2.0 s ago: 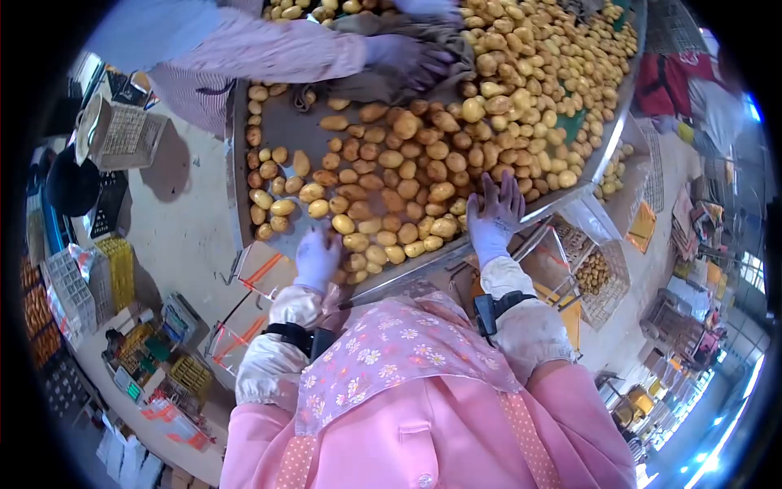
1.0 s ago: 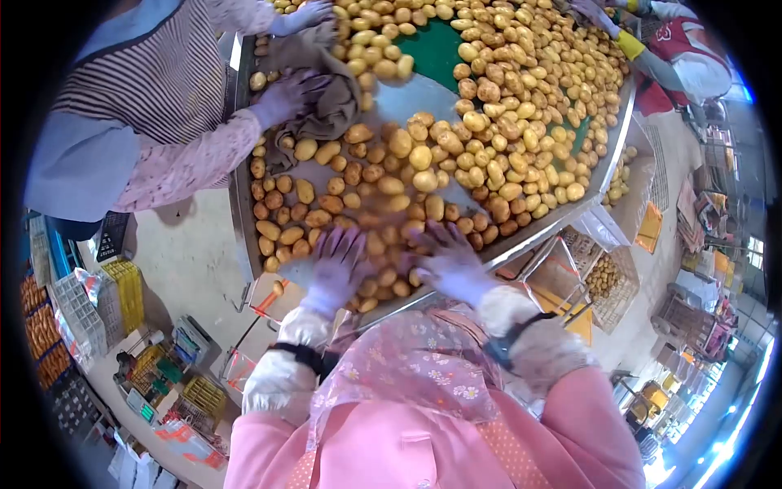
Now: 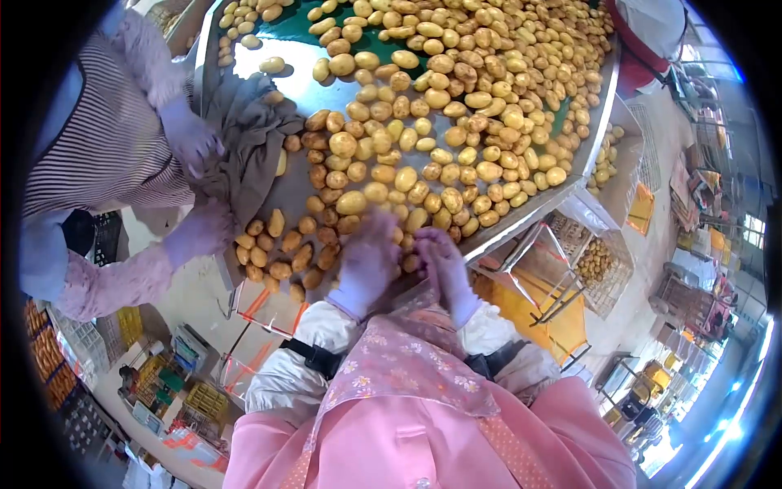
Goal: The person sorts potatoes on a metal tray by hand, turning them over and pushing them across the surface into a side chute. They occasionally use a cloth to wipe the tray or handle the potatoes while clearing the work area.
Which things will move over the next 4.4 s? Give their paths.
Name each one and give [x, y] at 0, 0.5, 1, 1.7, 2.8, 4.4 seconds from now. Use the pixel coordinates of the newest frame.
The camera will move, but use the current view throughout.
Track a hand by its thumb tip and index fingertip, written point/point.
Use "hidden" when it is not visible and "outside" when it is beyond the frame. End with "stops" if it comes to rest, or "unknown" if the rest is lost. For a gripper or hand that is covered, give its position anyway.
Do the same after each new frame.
left hand: [383, 243]/[382, 217] [354, 239]/[359, 226] [425, 281]/[418, 248] [378, 287]/[384, 266] [379, 263]/[372, 228] [374, 273]/[377, 244]
right hand: [428, 236]/[417, 231] [387, 210]/[387, 200] [430, 270]/[410, 255] [433, 228]/[439, 195] [402, 217]/[403, 193] [492, 262]/[491, 252]

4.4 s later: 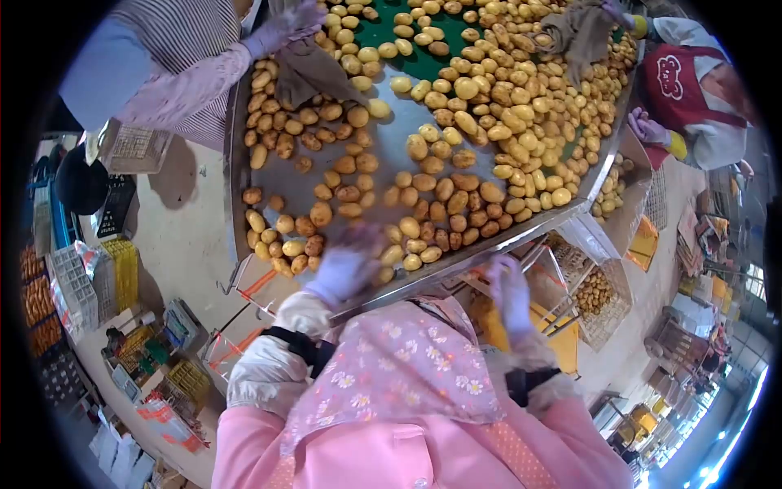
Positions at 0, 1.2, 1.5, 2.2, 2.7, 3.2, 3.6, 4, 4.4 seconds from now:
small yellow potato: hidden hidden hidden [371, 232] [538, 277] hidden hidden hidden hidden
left hand: [376, 264]/[383, 237] [326, 198]/[329, 183] [385, 213]/[399, 193] [324, 226]/[318, 208] [330, 266]/[321, 249] [378, 258]/[370, 231] [349, 251]/[356, 229] [348, 249]/[360, 220] [313, 192]/[317, 171]
right hand: [490, 271]/[491, 261] [421, 187]/[414, 157] [408, 216]/[401, 201] [369, 209]/[360, 209] [549, 289]/[548, 282] [436, 247]/[429, 232] [530, 261]/[533, 247] [395, 192]/[391, 176] [470, 229]/[472, 216]

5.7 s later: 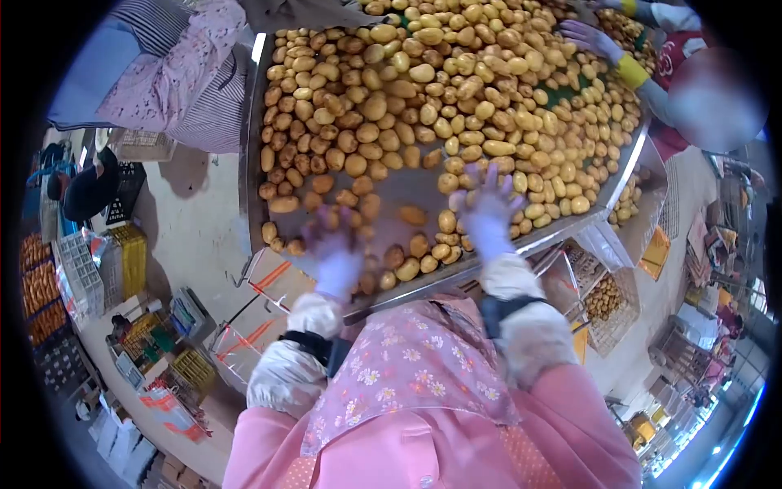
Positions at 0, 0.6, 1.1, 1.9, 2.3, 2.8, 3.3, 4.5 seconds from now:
left hand: [354, 235]/[344, 211] [333, 234]/[328, 220] [330, 214]/[389, 222] [385, 272]/[399, 250] [282, 191]/[280, 177] [331, 243]/[320, 212] [325, 234]/[316, 210] [298, 251]/[297, 226]
right hand: [462, 198]/[474, 174] [362, 172]/[350, 145] [431, 250]/[434, 218] [423, 216]/[433, 186] [403, 115]/[407, 88] [394, 185]/[386, 171] [431, 209]/[422, 197] [415, 121]/[428, 89]

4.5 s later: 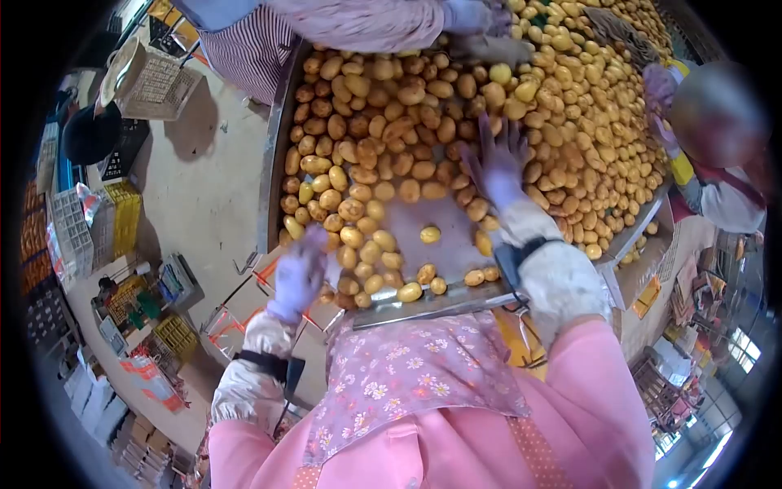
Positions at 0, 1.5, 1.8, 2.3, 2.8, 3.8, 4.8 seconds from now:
small yellow potato: hidden [477, 206] [503, 258] [550, 355] hidden hidden hidden
left hand: [322, 260]/[325, 235] [365, 172]/[360, 160] [408, 167]/[415, 152] [538, 339]/[542, 318] [411, 285]/[424, 265] [424, 268]/[436, 250] [362, 274]/[365, 246]
right hand: [466, 146]/[487, 116] [468, 210]/[471, 199] [494, 250]/[495, 249] [547, 342]/[548, 320] [530, 278]/[536, 265] [483, 233]/[497, 216] [435, 211]/[428, 188]

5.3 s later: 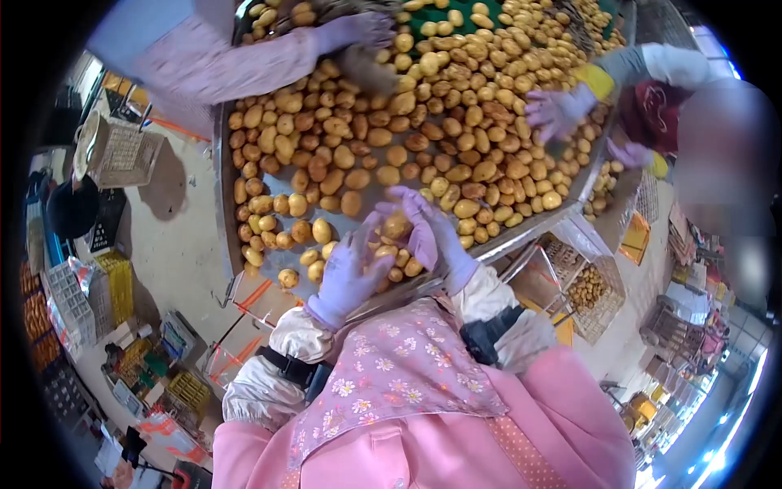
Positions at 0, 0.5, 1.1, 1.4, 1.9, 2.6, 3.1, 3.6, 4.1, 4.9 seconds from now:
round brownish potato: [395, 226] [404, 269] [368, 256] [371, 240] [374, 231] [376, 238] [366, 246] hidden hidden hidden
oval yellow potato: hidden hidden hidden hidden hidden hidden hidden hidden [433, 172] [451, 245]
left hand: [380, 258]/[372, 223] [413, 284]/[406, 248] [354, 247]/[365, 238] [366, 245]/[359, 233] [356, 236]/[362, 216] [357, 235]/[369, 205] [354, 238]/[363, 210] [341, 281]/[351, 258] [313, 206]/[320, 182] [347, 251]/[347, 232]
right hand: [408, 195]/[390, 192] [411, 246]/[410, 244] [371, 269]/[371, 238] [368, 248]/[371, 228] [390, 199]/[377, 226] [370, 211]/[376, 213] [373, 227]/[372, 221] [394, 220]/[387, 201] [355, 171]/[346, 149] [454, 210]/[446, 215]

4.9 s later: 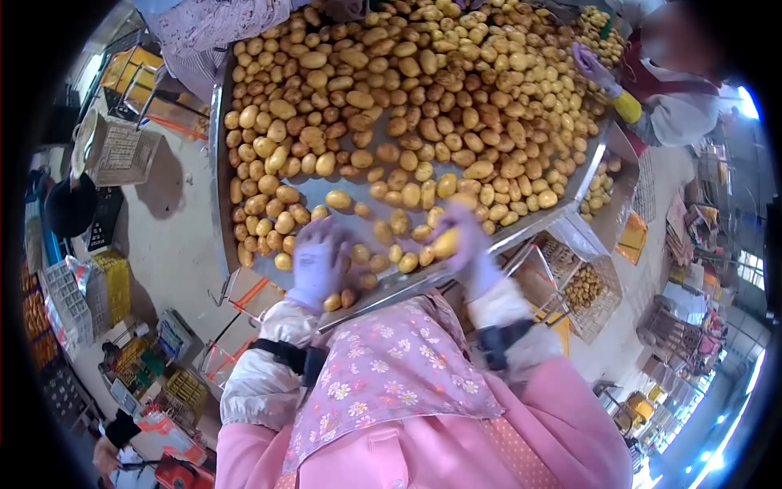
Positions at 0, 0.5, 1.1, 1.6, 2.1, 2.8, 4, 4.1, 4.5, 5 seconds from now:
left hand: [342, 248]/[341, 230] [434, 239]/[441, 205] [349, 254]/[350, 227] [347, 278]/[363, 259] [367, 235]/[385, 210] [301, 210]/[311, 185] [335, 268]/[345, 253] [334, 270]/[345, 253] [311, 264]/[311, 246] [377, 288]/[376, 266]
right hand: [448, 208]/[441, 213] [461, 228]/[446, 225] [429, 213]/[432, 203] [465, 223]/[478, 194] [452, 235]/[447, 226] [369, 200]/[373, 164] [346, 225]/[335, 211] [344, 228]/[334, 213] [387, 217]/[387, 182] [528, 267]/[536, 261]

